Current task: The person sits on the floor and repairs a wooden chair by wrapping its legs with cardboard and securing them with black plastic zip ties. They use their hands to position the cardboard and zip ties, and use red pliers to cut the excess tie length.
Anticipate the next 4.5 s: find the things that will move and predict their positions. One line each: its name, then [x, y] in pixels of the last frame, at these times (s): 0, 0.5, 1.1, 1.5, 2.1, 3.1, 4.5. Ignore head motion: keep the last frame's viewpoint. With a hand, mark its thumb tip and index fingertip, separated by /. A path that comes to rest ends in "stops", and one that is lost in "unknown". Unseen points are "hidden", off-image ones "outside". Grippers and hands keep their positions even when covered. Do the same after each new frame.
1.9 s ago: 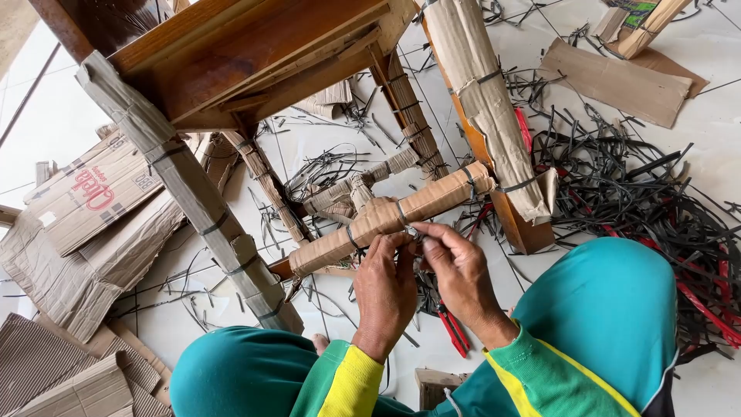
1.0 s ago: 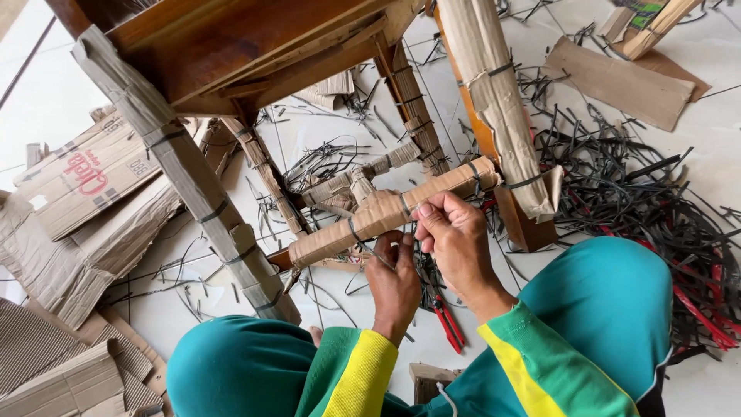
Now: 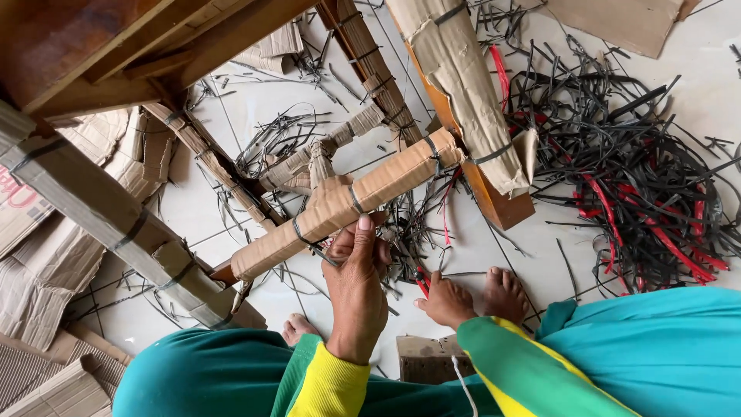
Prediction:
red-handled pliers: [424, 284] [443, 266] [373, 255] [343, 256] [407, 272] [277, 416] [277, 416]
left hand: [367, 215]/[384, 215] [354, 237]/[359, 247] [360, 240]/[365, 250] [363, 242]/[368, 257] [459, 332]/[445, 344] [446, 357]/[430, 363] [377, 319]/[388, 301]
right hand: [418, 300]/[435, 285] [452, 282]/[457, 278] [394, 247]/[393, 235] [380, 237]/[376, 226] [432, 278]/[434, 276] [367, 268]/[368, 259] [392, 305]/[378, 290]

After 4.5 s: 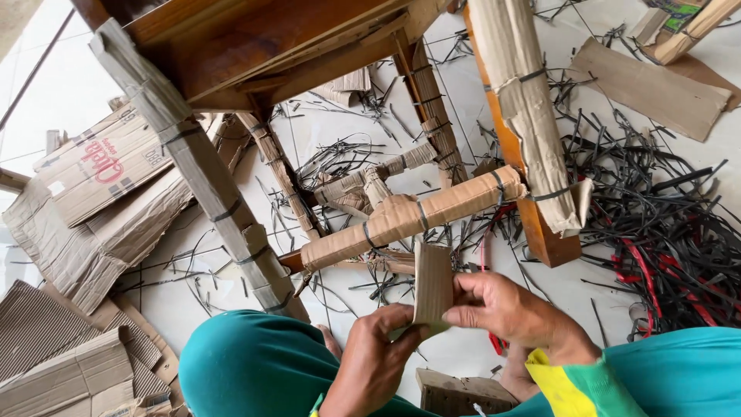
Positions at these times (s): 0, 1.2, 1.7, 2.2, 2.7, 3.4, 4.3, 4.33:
small cardboard strip: [432, 284] [289, 238] [307, 260] [304, 253] [322, 265] [326, 296] stops
left hand: [430, 326]/[439, 312] [293, 279]/[265, 244] [293, 286]/[287, 246] [298, 275]/[292, 244] [314, 286]/[309, 236] [338, 285]/[305, 262] [335, 277]/[323, 253] [335, 276]/[324, 250]
right hand: [443, 317]/[427, 303] [327, 260]/[291, 226] [309, 251]/[305, 252] [326, 262]/[304, 242] [326, 289]/[330, 253] [325, 319]/[323, 323] [330, 301]/[323, 298] [329, 301]/[324, 299]

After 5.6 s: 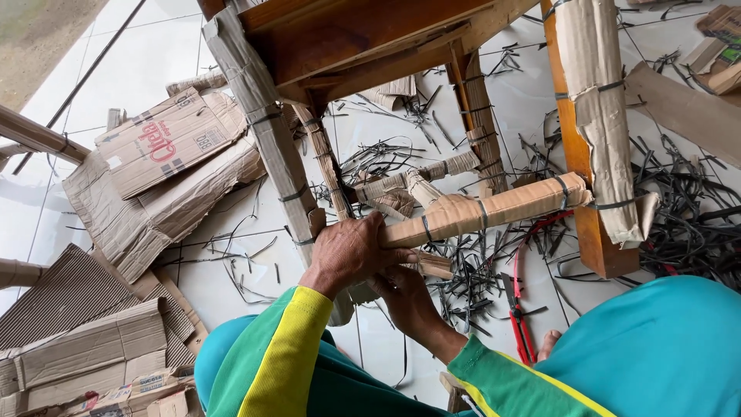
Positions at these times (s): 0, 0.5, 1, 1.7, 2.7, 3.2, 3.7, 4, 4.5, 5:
small cardboard strip: [368, 287] [386, 245] [388, 243] [386, 244] [386, 242] [371, 246] [370, 246] [358, 249] [350, 238] [344, 227]
left hand: [416, 258]/[375, 238] [392, 210]/[374, 228] [388, 203]/[375, 239] [390, 205]/[373, 231] [391, 228]/[371, 240] [377, 240]/[376, 239] [366, 231]/[363, 204] [359, 225]/[351, 227] [326, 211]/[329, 203] [359, 278]/[345, 239]
right hand: [362, 273]/[366, 285] [371, 268]/[363, 264] [369, 261]/[363, 251] [377, 234]/[364, 227] [407, 235]/[380, 223] [407, 245]/[389, 234] [367, 264]/[362, 232] [361, 256]/[364, 237] [351, 241]/[359, 237] [354, 240]/[351, 238]

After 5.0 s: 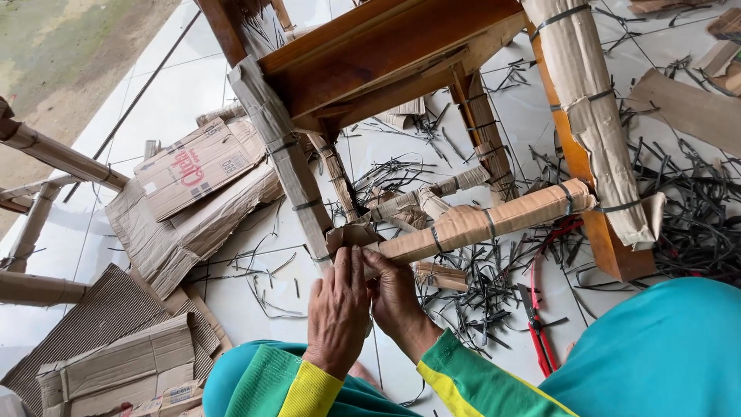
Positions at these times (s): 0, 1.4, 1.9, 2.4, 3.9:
small cardboard strip: [353, 239] [375, 254] [377, 256] [373, 260] [364, 262]
left hand: [369, 286]/[354, 249] [370, 280]/[360, 254] [365, 281]/[370, 256] [368, 284]/[371, 261] [348, 286]/[356, 258]
right hand: [363, 250]/[360, 249] [370, 273]/[369, 244] [391, 246]/[371, 241] [370, 253]/[370, 256] [548, 95]/[570, 69]

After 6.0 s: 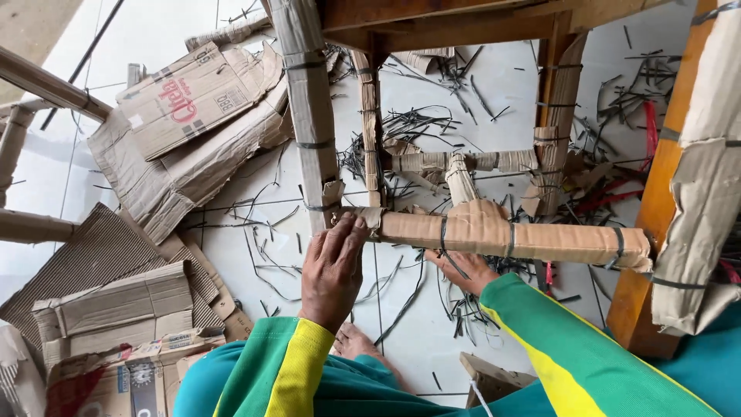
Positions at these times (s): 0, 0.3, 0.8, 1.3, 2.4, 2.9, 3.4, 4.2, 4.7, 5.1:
black plastic tie: hidden hidden [369, 259] [360, 251] [354, 245] [353, 241] [354, 245] [353, 238] stops
left hand: [361, 232]/[367, 220] [362, 232]/[367, 220] [351, 226]/[352, 211] [353, 209]/[338, 182] [353, 250]/[358, 250] [359, 258]/[363, 267] [356, 259]/[358, 276] [353, 250]/[348, 274] [356, 256]/[358, 258] [350, 264]/[356, 261]
right hand: [449, 267]/[431, 253] [445, 258]/[436, 247] [370, 239]/[370, 248] [362, 231]/[361, 219] [352, 276]/[354, 287] [359, 315]/[361, 325] [363, 254]/[351, 252] [356, 272]/[350, 280] [363, 252]/[356, 248] [359, 247]/[354, 256]

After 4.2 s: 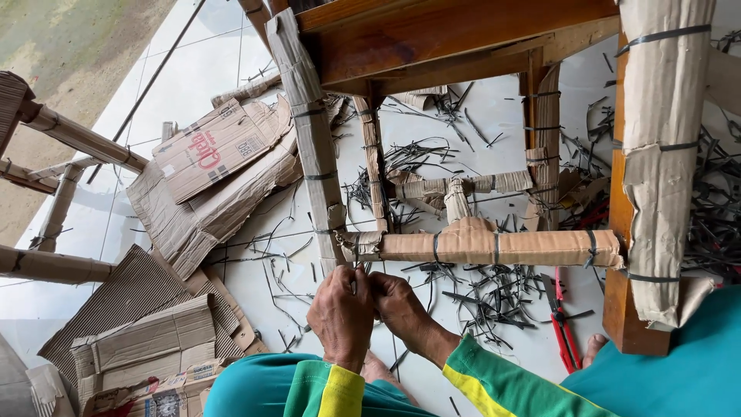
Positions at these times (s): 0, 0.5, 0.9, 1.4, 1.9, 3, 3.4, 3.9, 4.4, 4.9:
left hand: [358, 269]/[354, 291] [360, 274]/[363, 276] [356, 281]/[360, 278] [364, 284]/[357, 267] [367, 287]/[375, 294] [352, 241]/[361, 246] [346, 235]/[357, 236] [335, 231]/[348, 236] [346, 219]/[351, 236] [349, 257]/[347, 276]
right hand: [362, 289]/[356, 296] [367, 270]/[360, 267] [363, 266]/[359, 274] [371, 264]/[369, 279] [369, 268]/[369, 265] [384, 276]/[388, 265] [368, 256]/[367, 274] [374, 282]/[359, 277] [383, 264]/[356, 244] [395, 278]/[386, 287]

